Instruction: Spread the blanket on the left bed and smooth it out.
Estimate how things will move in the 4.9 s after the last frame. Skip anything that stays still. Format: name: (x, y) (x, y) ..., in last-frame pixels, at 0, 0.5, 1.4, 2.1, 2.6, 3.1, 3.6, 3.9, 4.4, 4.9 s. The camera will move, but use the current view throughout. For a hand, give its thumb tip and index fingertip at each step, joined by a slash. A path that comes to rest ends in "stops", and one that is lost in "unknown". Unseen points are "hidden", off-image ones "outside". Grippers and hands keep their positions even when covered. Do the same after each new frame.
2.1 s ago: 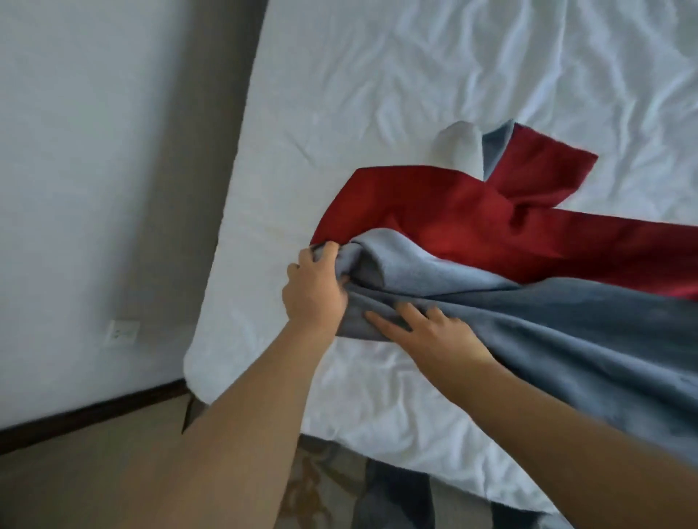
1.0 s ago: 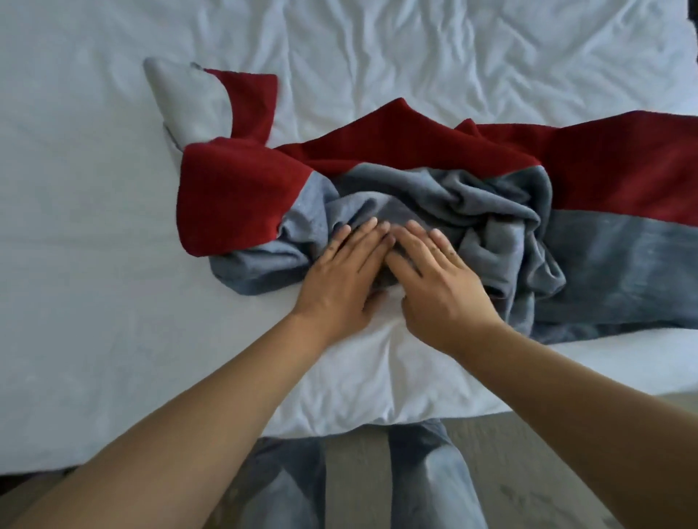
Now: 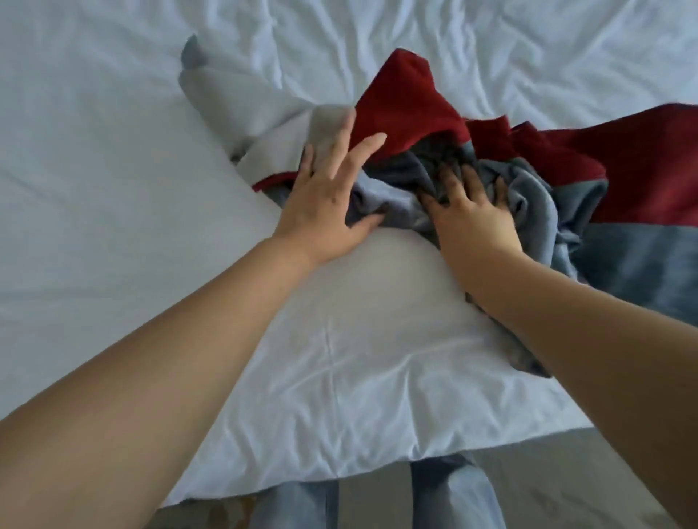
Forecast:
gray blanket with red stripe: (491, 180) (530, 188) (254, 306) (127, 316) (199, 207) (126, 223) (28, 305) (50, 304) outside (67, 349)
left hand: (384, 215)/(374, 135) (352, 202)/(373, 178) (83, 505)/(74, 442) outside (95, 219)/(92, 178) outside outside outside outside (59, 441)/(38, 421)
right hand: (438, 217)/(423, 176) (440, 253)/(447, 197) (136, 472)/(129, 427) (72, 269)/(15, 229) (210, 178)/(163, 122) (57, 322)/(11, 287) outside outside outside (52, 432)/(62, 416)

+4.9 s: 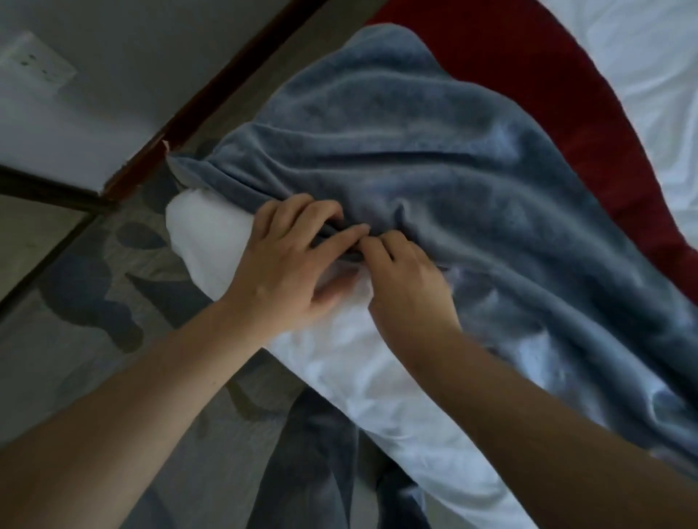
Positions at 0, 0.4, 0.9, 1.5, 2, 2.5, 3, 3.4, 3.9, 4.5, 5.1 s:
gray blanket with red stripe: (513, 240) (521, 290) (450, 186) (378, 177) (350, 153) (347, 158) (368, 156) (413, 180) (500, 247) (629, 318) (660, 288)
left hand: (348, 266)/(350, 227) (371, 364)/(380, 329) (251, 128)/(241, 99) (237, 140)/(228, 129) (198, 175)/(217, 159) (199, 166)/(216, 165) (287, 108)/(283, 123) (291, 160)/(249, 126) (492, 169)/(455, 102) (634, 139)/(644, 138) (668, 260)/(657, 220)
right hand: (386, 270)/(366, 246) (388, 365)/(379, 331) (297, 142)/(306, 100) (313, 95)/(332, 97) (331, 86)/(340, 84) (323, 52)/(327, 54) (312, 82)/(324, 92) (348, 53)/(351, 33) (607, 172)/(622, 129) outside outside

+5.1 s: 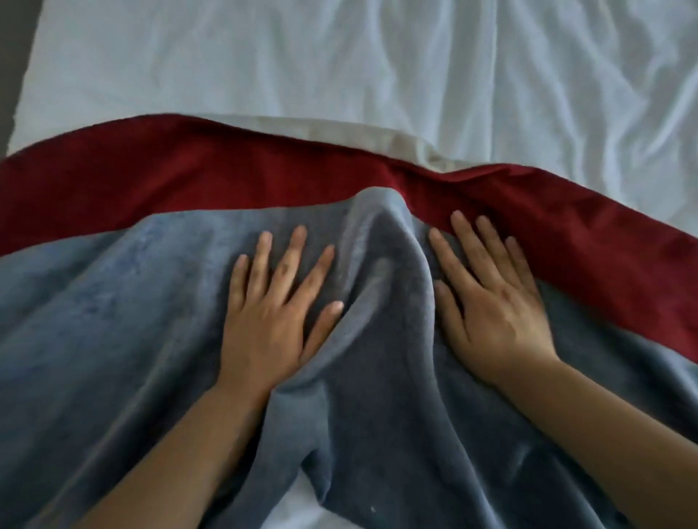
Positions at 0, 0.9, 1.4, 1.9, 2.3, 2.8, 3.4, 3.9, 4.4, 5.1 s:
gray blanket with red stripe: (371, 316) (545, 376) outside (677, 335) outside outside outside outside outside outside
left hand: (338, 301)/(327, 255) (697, 448)/(692, 377) outside outside outside outside outside outside outside outside
right hand: (442, 282)/(441, 234) outside outside outside outside outside outside outside outside outside

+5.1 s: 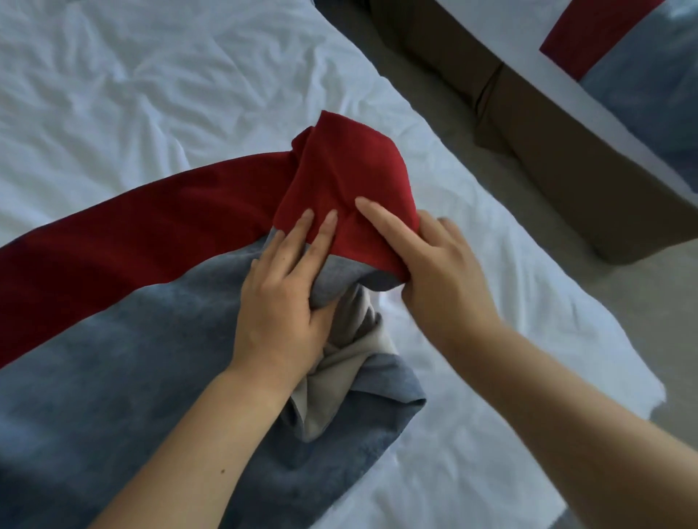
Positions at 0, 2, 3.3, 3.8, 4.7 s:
gray blanket with red stripe: (185, 338) (227, 389) (129, 393) (2, 494) outside
left hand: (339, 281)/(325, 215) (386, 444)/(391, 393) (67, 353)/(49, 315) outside outside
right hand: (418, 259)/(372, 196) (333, 309)/(322, 270) (162, 307)/(150, 263) outside outside

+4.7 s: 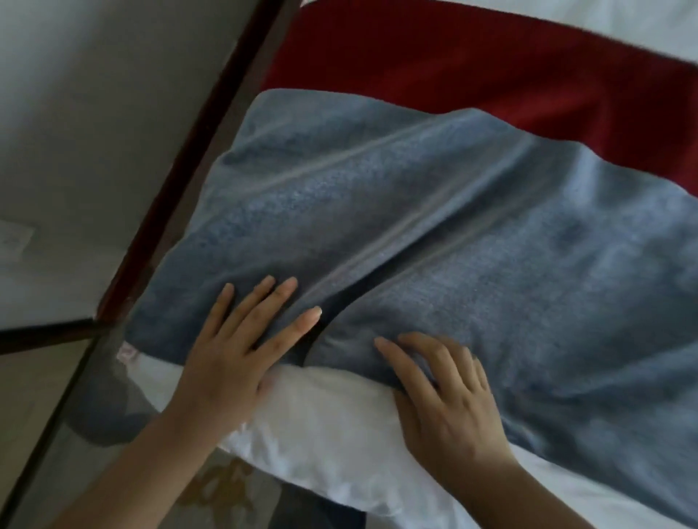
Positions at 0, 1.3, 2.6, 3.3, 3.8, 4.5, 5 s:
gray blanket with red stripe: (502, 229) (367, 161) (603, 274) outside outside outside outside
left hand: (278, 340)/(311, 301) (292, 187)/(273, 138) (518, 325)/(500, 252) outside outside outside outside
right hand: (411, 381)/(391, 337) (303, 20)/outside (646, 200)/(667, 155) outside outside outside outside

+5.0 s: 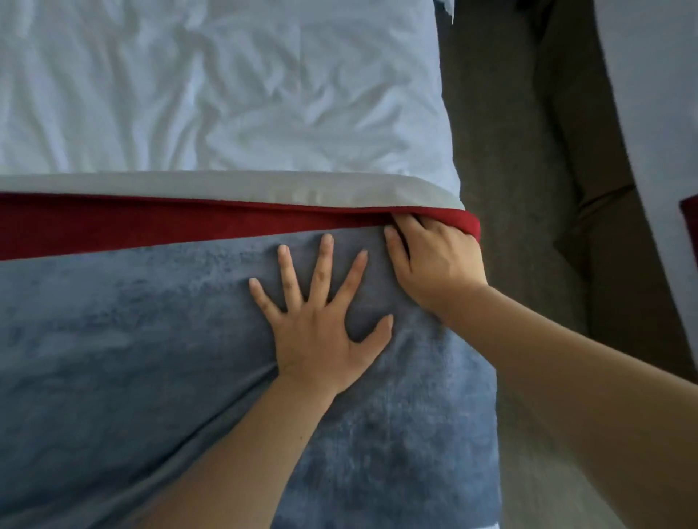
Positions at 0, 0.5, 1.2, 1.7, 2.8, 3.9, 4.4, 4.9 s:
gray blanket with red stripe: (218, 338) (222, 297) (243, 324) (220, 339) (197, 372) outside outside outside
left hand: (390, 314)/(358, 253) (392, 310)/(368, 249) (397, 362)/(375, 300) outside/(398, 471) (309, 527)/(373, 471) outside outside outside
right hand: (393, 222)/(396, 218) (413, 197)/(414, 158) (423, 455)/(422, 401) (471, 515)/(435, 474) outside/(445, 472) outside outside outside

